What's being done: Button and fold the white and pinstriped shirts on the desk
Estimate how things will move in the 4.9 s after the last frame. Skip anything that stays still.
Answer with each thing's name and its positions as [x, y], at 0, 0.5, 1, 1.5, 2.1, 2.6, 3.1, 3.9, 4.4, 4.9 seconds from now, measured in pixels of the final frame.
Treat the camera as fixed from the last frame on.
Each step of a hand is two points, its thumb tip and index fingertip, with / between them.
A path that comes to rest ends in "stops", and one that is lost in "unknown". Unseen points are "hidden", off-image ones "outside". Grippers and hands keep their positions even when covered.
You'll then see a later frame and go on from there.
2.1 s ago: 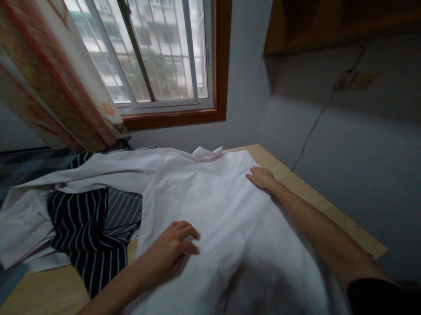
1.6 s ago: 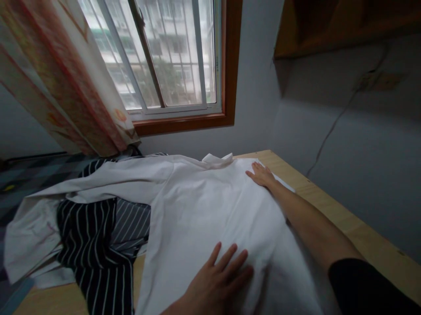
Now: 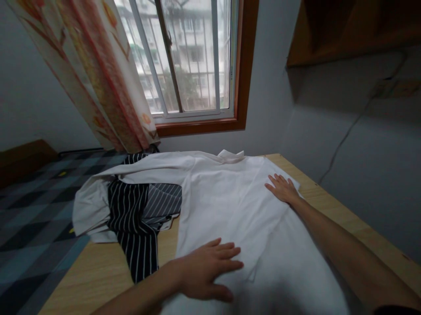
right hand: [266, 184]/[270, 176] [266, 185]/[270, 176] [267, 185]/[270, 177] [257, 213]/[253, 202] [317, 212]/[312, 216] [302, 253]/[295, 233] [293, 224]/[294, 226] [281, 223]/[277, 219] [288, 220]/[283, 216] [274, 211]/[273, 203]

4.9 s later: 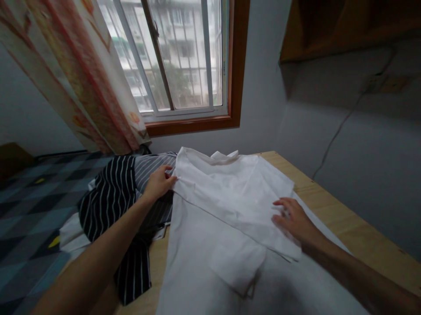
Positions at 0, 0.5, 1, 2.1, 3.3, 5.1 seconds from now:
white button-up shirt: [236, 226] [231, 221] [234, 222] [238, 212] [235, 224] [256, 228]
left hand: [176, 177]/[173, 169] [170, 184]/[169, 182] [167, 188]/[166, 185] [211, 164]/[210, 157] [193, 188]/[188, 174] [201, 159]/[203, 156]
right hand: [274, 212]/[272, 204] [180, 157]/[179, 159] [185, 160]/[185, 152] [255, 222]/[247, 213] [261, 251]/[252, 219] unknown

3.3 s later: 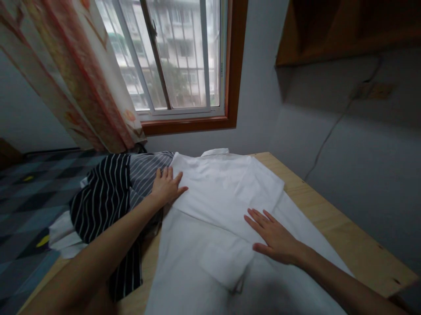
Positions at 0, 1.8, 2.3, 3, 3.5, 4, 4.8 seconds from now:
white button-up shirt: [227, 223] [248, 226] [249, 222] [253, 222] [247, 215] [245, 208] [247, 208]
left hand: [188, 188]/[183, 173] [196, 159]/[198, 156] [222, 170]/[222, 165] [217, 197]/[211, 183] stops

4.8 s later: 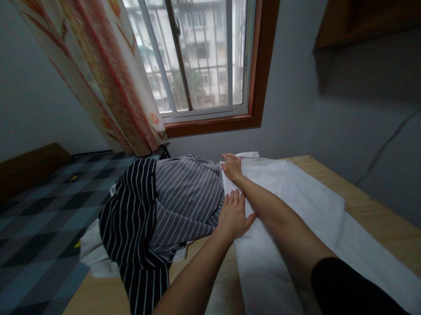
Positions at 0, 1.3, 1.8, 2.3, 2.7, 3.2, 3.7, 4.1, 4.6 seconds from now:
white button-up shirt: [293, 227] [301, 254] [301, 256] [313, 273] [275, 252] [265, 241] [274, 251] [276, 244] [281, 247]
left hand: [256, 214]/[244, 193] [253, 205]/[242, 189] [260, 211]/[256, 198] [267, 220]/[263, 203] [265, 186]/[253, 177] [253, 186]/[252, 176] [284, 217]/[278, 200] [282, 204]/[275, 190] [287, 207]/[278, 191]

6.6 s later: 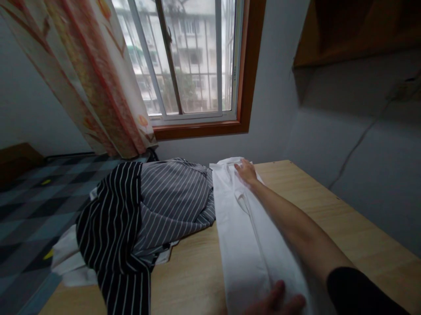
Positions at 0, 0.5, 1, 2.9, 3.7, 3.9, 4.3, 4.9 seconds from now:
white button-up shirt: [251, 224] [249, 223] [251, 229] outside [266, 234] [267, 232] [271, 242] [269, 241]
right hand: [233, 167]/[237, 163] [209, 176]/[214, 168] [216, 197]/[216, 185] unknown

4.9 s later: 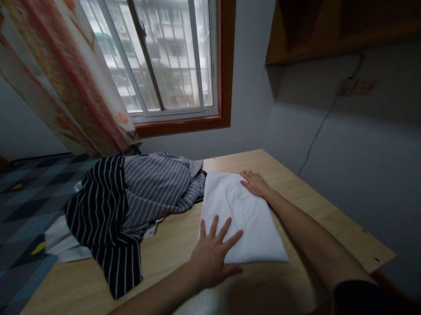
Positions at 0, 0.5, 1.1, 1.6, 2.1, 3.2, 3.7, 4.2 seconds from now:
white button-up shirt: [238, 213] [236, 213] [252, 184] [247, 172] [237, 193] [261, 219] [257, 223] [263, 210]
left hand: [241, 271]/[243, 232] [230, 260]/[239, 242] [249, 198]/[255, 194] [216, 172]/[212, 165] [222, 208]/[224, 197] [244, 195]/[244, 184] unknown
right hand: [242, 181]/[240, 173] [265, 261]/[253, 223] [294, 228]/[294, 212] [285, 224]/[284, 211] [273, 213]/[273, 197] [264, 195]/[266, 181] [250, 185]/[254, 176] [250, 261]/[245, 233]

